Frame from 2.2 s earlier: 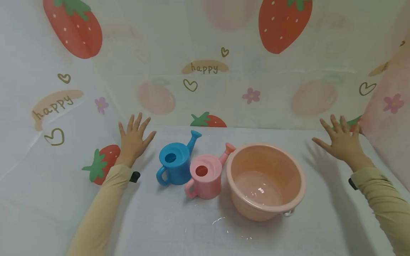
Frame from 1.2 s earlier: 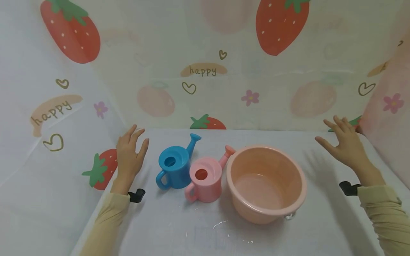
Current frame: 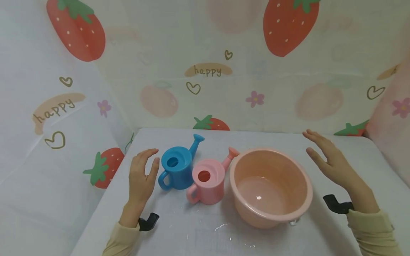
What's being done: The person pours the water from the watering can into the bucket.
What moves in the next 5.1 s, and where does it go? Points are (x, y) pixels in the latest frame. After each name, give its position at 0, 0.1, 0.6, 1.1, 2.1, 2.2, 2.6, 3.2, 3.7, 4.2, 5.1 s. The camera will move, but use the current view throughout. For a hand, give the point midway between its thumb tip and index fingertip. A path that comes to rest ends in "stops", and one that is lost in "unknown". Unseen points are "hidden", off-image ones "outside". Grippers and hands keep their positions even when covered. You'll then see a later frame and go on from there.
left hand: (160, 152) (161, 154) (171, 164) (185, 171) (196, 175) (197, 175) (198, 175) (199, 175) (198, 181) stops
right hand: (296, 142) (294, 143) (285, 151) (280, 157) (276, 160) stops

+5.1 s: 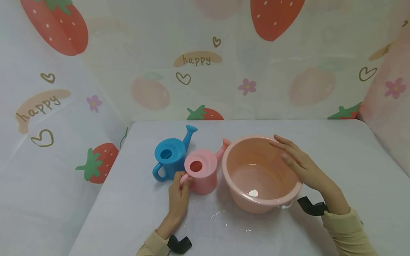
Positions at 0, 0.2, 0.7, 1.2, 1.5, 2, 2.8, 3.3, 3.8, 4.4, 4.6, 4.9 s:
pink watering can: (201, 171) (200, 173) (197, 172) (192, 170) (188, 169) (191, 172) (190, 170) (189, 168) (191, 164) stops
left hand: (190, 174) (188, 173) (185, 173) (178, 169) (173, 168) (173, 169) (170, 164) (170, 160) (171, 155) (170, 153) stops

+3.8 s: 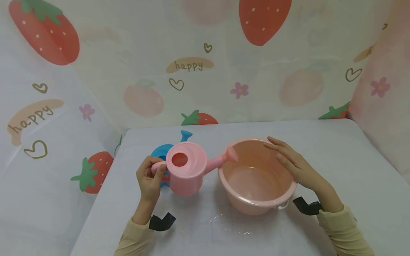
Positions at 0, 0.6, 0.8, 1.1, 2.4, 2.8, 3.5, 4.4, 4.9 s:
left hand: (166, 160) (166, 158) (166, 157) (166, 156) (168, 152) stops

